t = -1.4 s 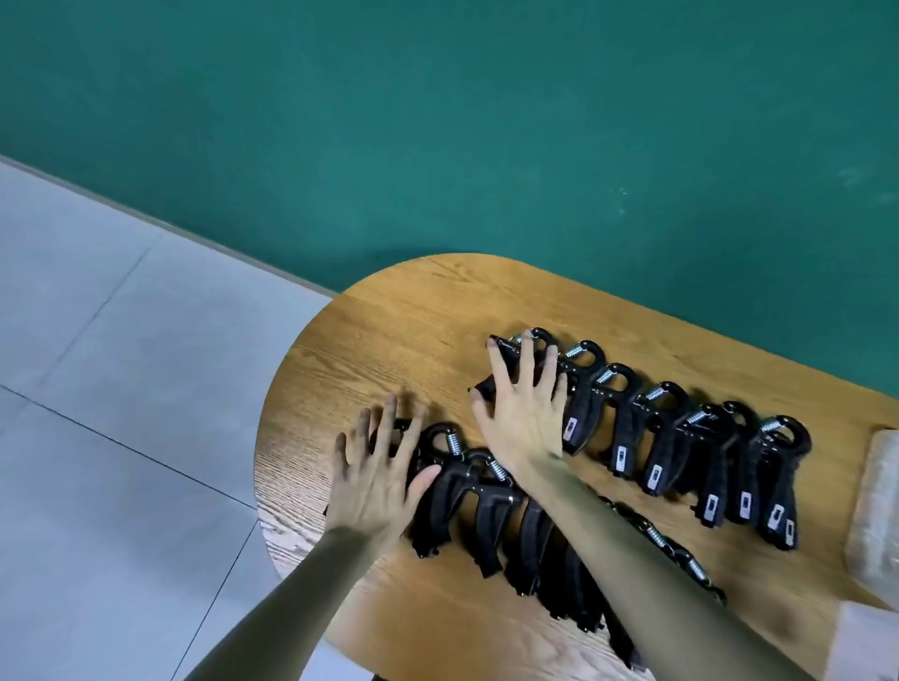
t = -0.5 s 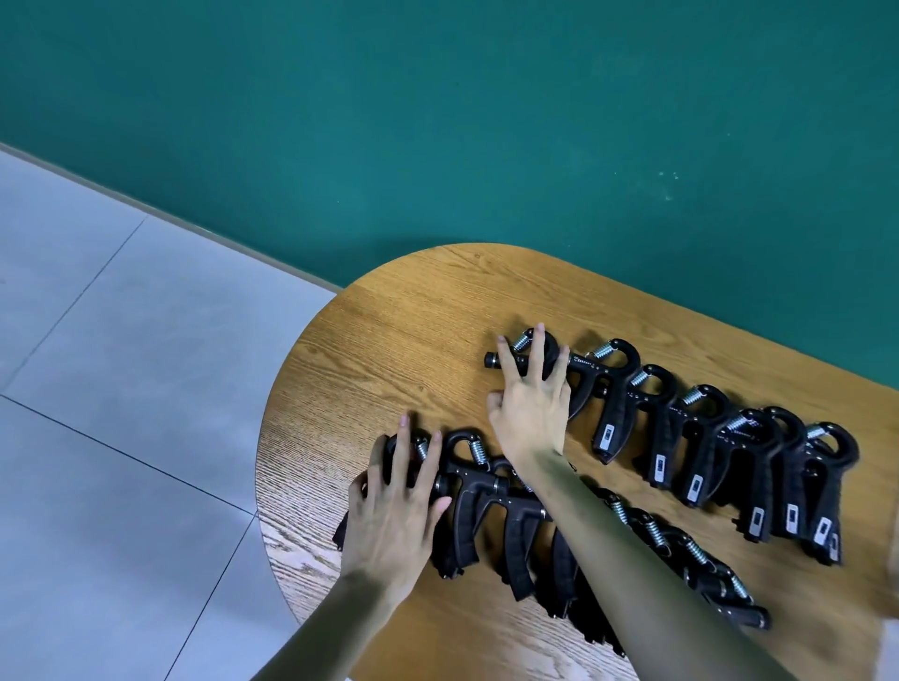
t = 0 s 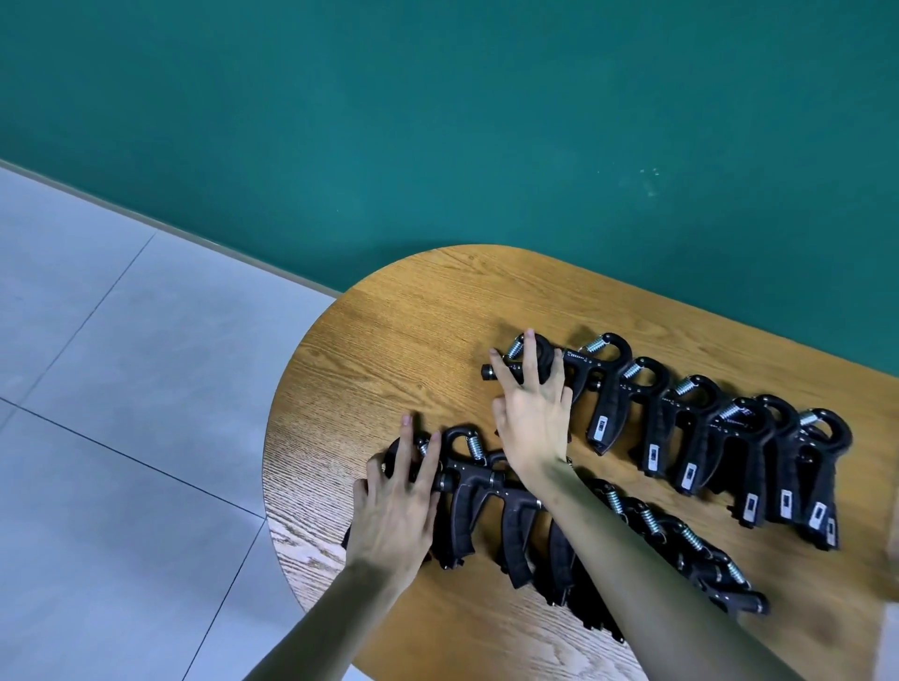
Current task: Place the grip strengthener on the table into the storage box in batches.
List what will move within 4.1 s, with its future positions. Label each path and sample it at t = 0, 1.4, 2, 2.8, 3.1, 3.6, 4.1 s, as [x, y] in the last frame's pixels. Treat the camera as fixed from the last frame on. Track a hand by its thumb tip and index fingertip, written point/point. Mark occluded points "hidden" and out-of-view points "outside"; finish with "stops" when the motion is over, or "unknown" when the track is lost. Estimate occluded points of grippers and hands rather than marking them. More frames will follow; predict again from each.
black grip strengthener: [399, 489] outside outside outside outside outside outside
black grip strengthener with counter: [527, 389] outside outside outside outside outside outside
left hand: [435, 489]/[427, 428] outside outside outside outside outside outside
right hand: [511, 402]/[501, 352] outside outside outside outside outside outside

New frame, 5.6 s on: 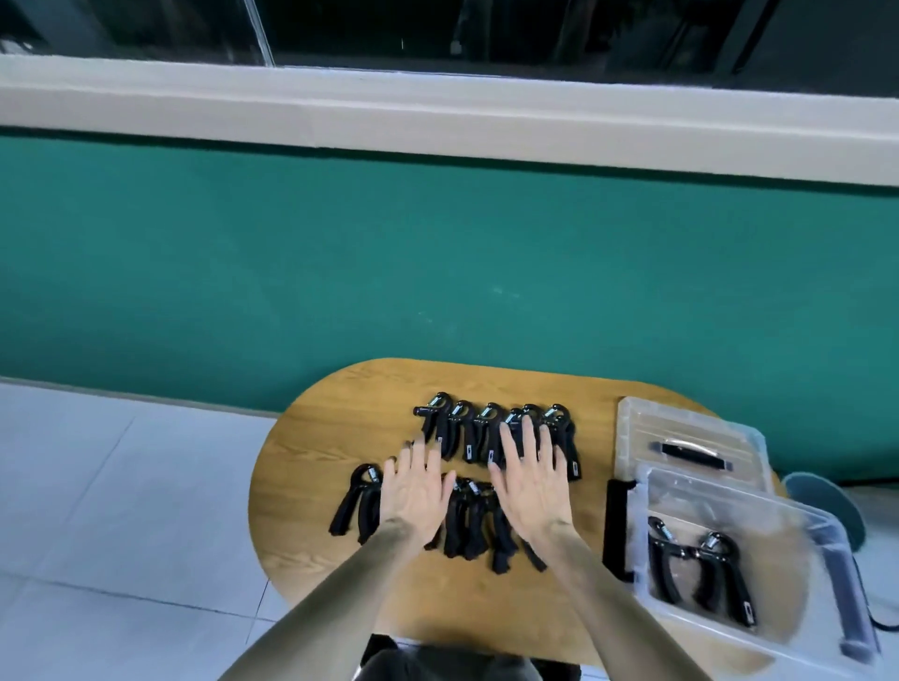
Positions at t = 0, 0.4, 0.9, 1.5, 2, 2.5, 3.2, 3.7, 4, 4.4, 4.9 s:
black grip strengthener: [358, 501] [358, 501] [358, 501] [357, 502] [356, 501] [361, 476] [522, 463] [676, 518] [687, 544] [666, 548] [654, 554]
black grip strengthener with counter: [433, 421] [433, 421] [433, 421] [434, 422] [420, 436] [439, 452] [598, 476] [767, 547] [774, 572] [743, 571] [727, 574]
left hand: [449, 470]/[429, 448] [386, 484]/[369, 453] [383, 495]/[364, 466] [375, 497]/[368, 464] [370, 504]/[362, 461] [371, 483]/[364, 432] [528, 479]/[532, 423] [689, 542]/[694, 480] [702, 570]/[706, 512] [674, 557]/[677, 508] [657, 568]/[666, 514]
right hand: [497, 462]/[511, 434] [440, 467]/[452, 436] [416, 447]/[426, 421] [410, 441]/[418, 406] [415, 446]/[400, 413] [427, 464]/[419, 424] [584, 491]/[585, 438] [746, 563]/[756, 508] [758, 578]/[764, 528] [735, 575]/[733, 532] [723, 582]/[718, 532]

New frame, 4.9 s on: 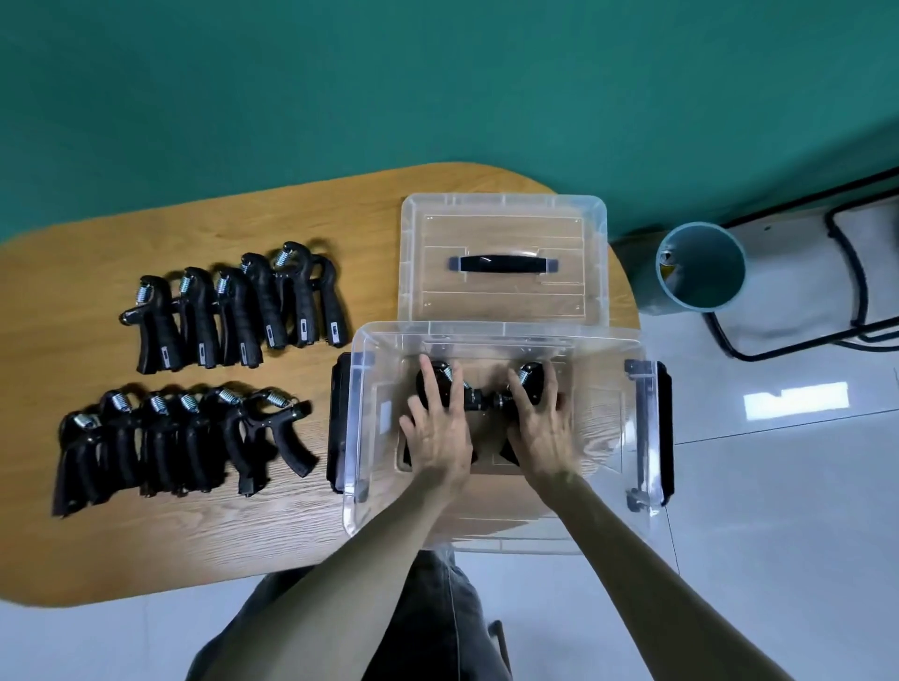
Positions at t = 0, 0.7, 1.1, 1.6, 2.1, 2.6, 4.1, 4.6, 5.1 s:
black grip strengthener: [77, 461] [77, 461] [77, 461] [77, 461] [77, 461] [67, 460] outside [151, 398] [417, 420]
black grip strengthener with counter: [155, 324] [155, 324] [155, 324] [155, 324] [155, 324] [151, 322] [119, 387] [311, 372] [551, 414]
left hand: [442, 431]/[450, 362] [465, 409]/[446, 362] [352, 401]/[336, 334] [54, 426]/[56, 357] [28, 435]/[16, 390] [90, 453]/[40, 423] [1, 427]/outside [191, 395]/[133, 320] [443, 453]/[425, 371]
right hand: [523, 424]/[517, 366] [499, 409]/[517, 352] [391, 396]/[408, 330] [108, 412]/[125, 342] [83, 387]/[92, 336] [115, 356]/[102, 305] [91, 440]/[58, 357] [276, 424]/[269, 324] [510, 454]/[534, 368]

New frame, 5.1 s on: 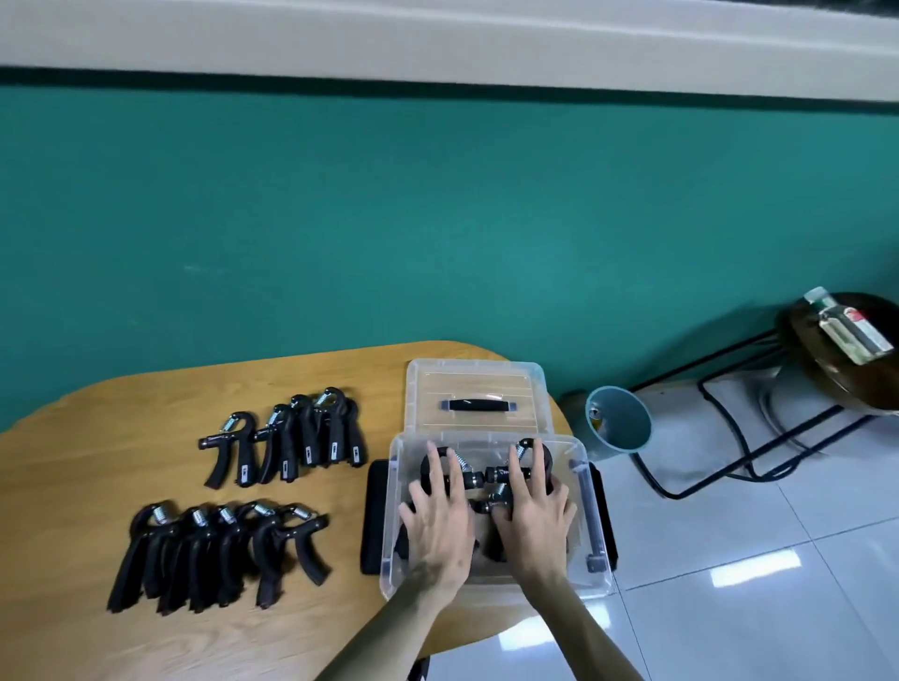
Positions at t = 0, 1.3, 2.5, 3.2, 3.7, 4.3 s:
black grip strengthener: [440, 496] [441, 518] [403, 517] hidden hidden hidden
black grip strengthener with counter: [527, 489] [510, 512] stops
black grip strengthener with counter: [233, 449] [233, 449] [233, 449] [233, 449] [222, 449] [211, 465]
left hand: [457, 523]/[445, 461] [454, 525]/[450, 476] [275, 496]/[252, 457] [134, 543]/[118, 508] [168, 545]/[146, 514] [158, 547]/[137, 501]
right hand: [504, 517]/[514, 454] [502, 529]/[497, 477] [301, 494]/[309, 455] [173, 502]/[191, 470] [202, 468]/[213, 433] [205, 477]/[187, 442]

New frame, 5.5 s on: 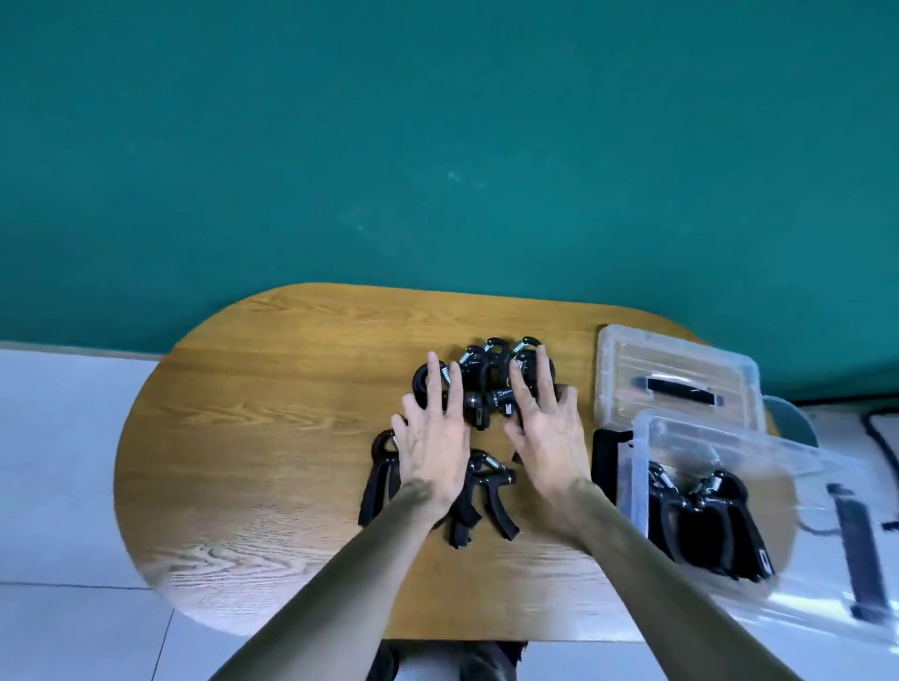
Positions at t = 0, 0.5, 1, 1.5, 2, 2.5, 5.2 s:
black grip strengthener: [435, 418] [643, 451] [715, 517] [669, 508] [656, 507] [676, 511] hidden
black grip strengthener with counter: [532, 414] [749, 461] [809, 534] [749, 522] [735, 520] stops
black grip strengthener: [384, 476] [384, 476] [384, 476] [384, 476] [384, 476] [384, 476] [364, 461]
black grip strengthener with counter: [472, 376] [472, 376] [472, 376] [472, 376] [472, 376] [472, 376] [461, 407]
left hand: [452, 418]/[447, 360] [658, 459]/[657, 394] [730, 525]/[735, 467] [679, 512]/[684, 462] [664, 518]/[673, 466] [702, 507]/[691, 465] [403, 448]/[372, 413]
right hand: [517, 418]/[521, 360] [726, 473]/[748, 412] [788, 542]/[805, 489] [740, 525]/[742, 482] [727, 528]/[727, 482] [751, 488]/[748, 459] [457, 430]/[435, 386]

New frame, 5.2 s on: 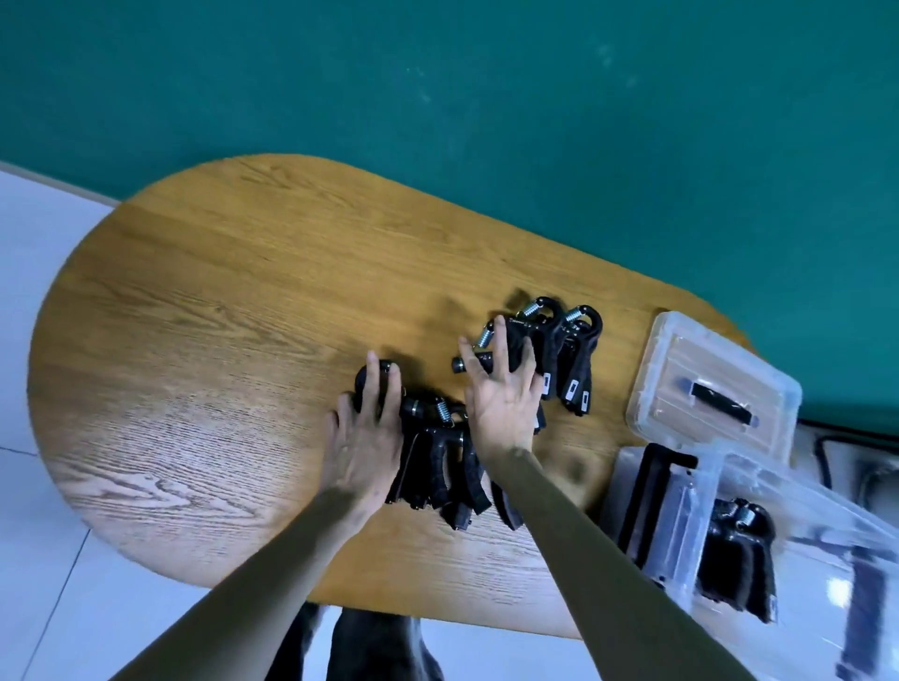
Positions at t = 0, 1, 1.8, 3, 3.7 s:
black grip strengthener: [372, 420] [693, 502] [738, 557] [692, 530] [750, 579]
black grip strengthener with counter: [501, 376] [844, 540] [826, 600] [783, 565] [860, 623]
left hand: [426, 415]/[391, 360] [699, 497]/[729, 426] [744, 561]/[768, 508] [707, 556]/[732, 493] [758, 532]/[733, 459]
right hand: [486, 398]/[472, 340] [781, 537]/[838, 469] [792, 607]/[810, 548] [739, 562]/[769, 516] [788, 537]/[823, 493]

